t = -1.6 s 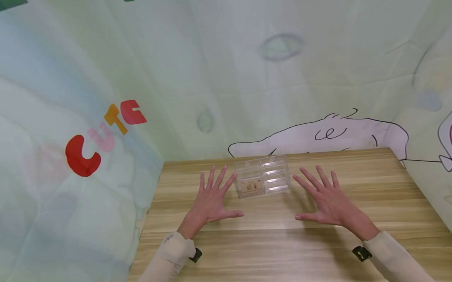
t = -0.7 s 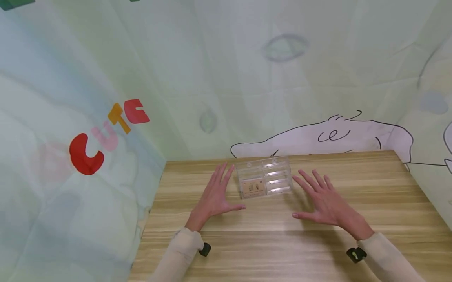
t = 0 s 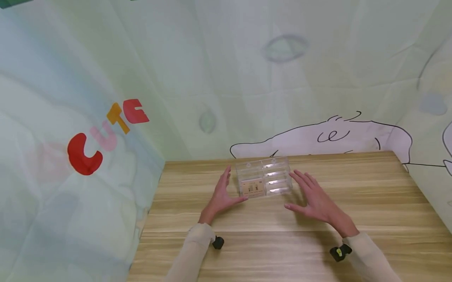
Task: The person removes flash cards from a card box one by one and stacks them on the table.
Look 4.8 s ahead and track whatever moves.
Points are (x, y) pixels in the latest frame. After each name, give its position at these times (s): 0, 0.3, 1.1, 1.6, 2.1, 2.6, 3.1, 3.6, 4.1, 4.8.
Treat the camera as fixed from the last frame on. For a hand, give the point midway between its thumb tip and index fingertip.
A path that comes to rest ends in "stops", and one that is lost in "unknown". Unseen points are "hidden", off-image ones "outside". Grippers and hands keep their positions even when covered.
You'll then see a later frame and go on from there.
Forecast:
right hand: (278, 188) (280, 187) (282, 188) (273, 185) (258, 185) (253, 186) stops

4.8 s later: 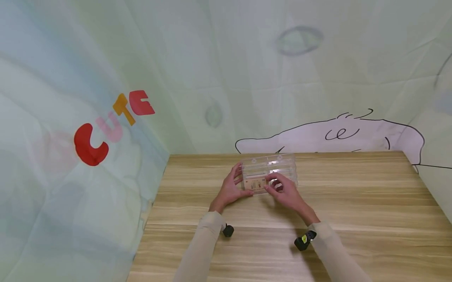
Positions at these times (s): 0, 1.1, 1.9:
peach flash card with two small figures: (256, 185) (257, 185) (276, 182)
right hand: (256, 183) (256, 180) (274, 174)

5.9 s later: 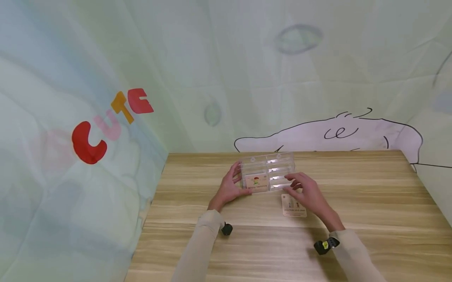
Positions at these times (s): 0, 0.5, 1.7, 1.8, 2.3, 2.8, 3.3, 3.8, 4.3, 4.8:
right hand: (275, 182) (264, 181) (258, 182) (258, 182) (256, 182) (255, 182) (254, 182) (255, 182) (253, 184) (251, 184)

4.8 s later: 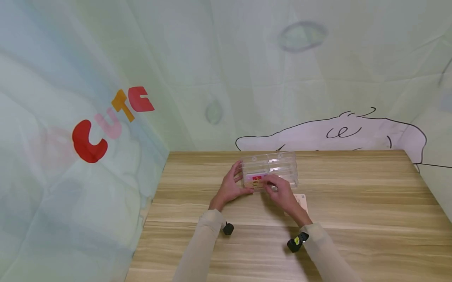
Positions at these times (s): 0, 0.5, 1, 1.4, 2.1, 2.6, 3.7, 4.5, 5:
peach 'play tennis' flash card: (256, 184) (259, 183) (274, 183) (291, 191) (295, 201) (295, 204) stops
right hand: (252, 184) (255, 180) (270, 176) (286, 183) (290, 193) (289, 195) (287, 198) (287, 198) (288, 195)

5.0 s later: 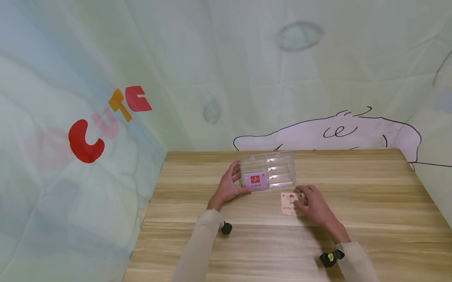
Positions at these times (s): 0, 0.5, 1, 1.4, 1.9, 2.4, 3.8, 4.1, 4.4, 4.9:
pink 'card' flash card with red picture: (255, 181) (255, 181) (255, 181) (255, 181) (255, 181) (255, 182) (254, 183) (256, 182) (261, 182) (280, 185)
right hand: (286, 194) (283, 186) (269, 181) (259, 180) (256, 180) (254, 180) (251, 182) (253, 180) (258, 178) (276, 180)

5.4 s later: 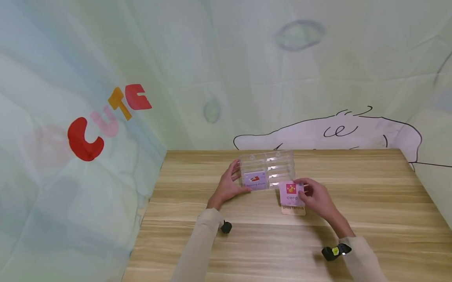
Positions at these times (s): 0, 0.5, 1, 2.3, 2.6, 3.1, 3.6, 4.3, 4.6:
pink 'card' flash card with red picture: (291, 194) (292, 200) (292, 203) stops
right hand: (287, 187) (288, 192) (287, 195) (284, 196) (284, 196) (284, 195) (286, 188) (272, 180) (263, 179)

